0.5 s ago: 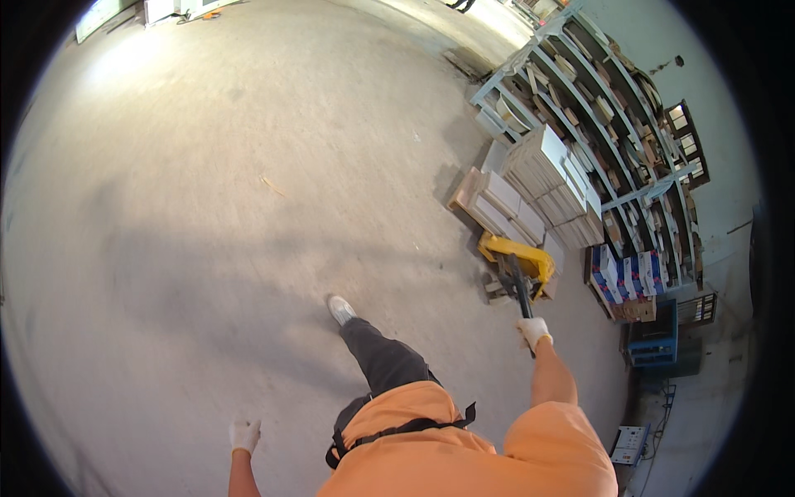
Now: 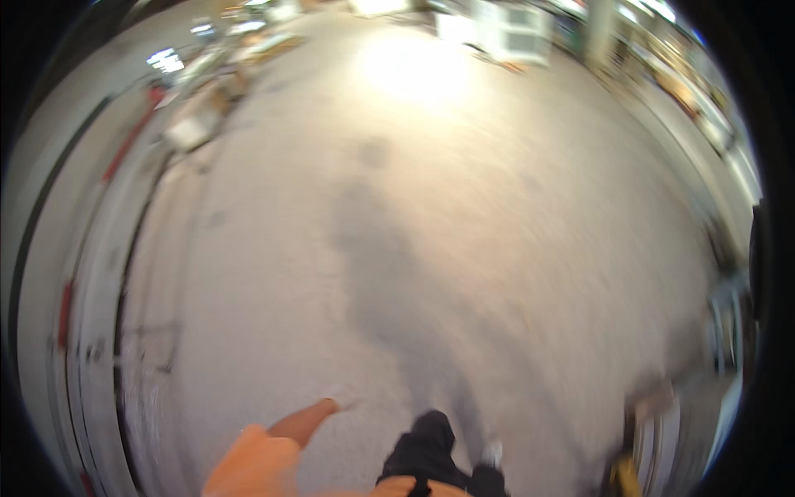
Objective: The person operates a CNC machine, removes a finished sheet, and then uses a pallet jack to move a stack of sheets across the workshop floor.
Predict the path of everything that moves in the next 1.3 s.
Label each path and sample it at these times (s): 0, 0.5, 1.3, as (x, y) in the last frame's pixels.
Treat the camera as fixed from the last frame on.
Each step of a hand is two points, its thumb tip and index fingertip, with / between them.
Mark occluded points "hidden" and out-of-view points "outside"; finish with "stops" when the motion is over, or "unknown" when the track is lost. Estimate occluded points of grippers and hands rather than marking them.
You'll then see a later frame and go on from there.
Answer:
yellow pallet jack: (625, 477) (613, 420) (569, 309)
stack of white panels on pallet: (681, 435) (673, 374) (632, 265)
left hand: (359, 404)/(355, 400) (344, 363)/(343, 361) (343, 223)/(342, 222)
right hand: outside (561, 329)/(559, 337) (533, 356)/(526, 353)

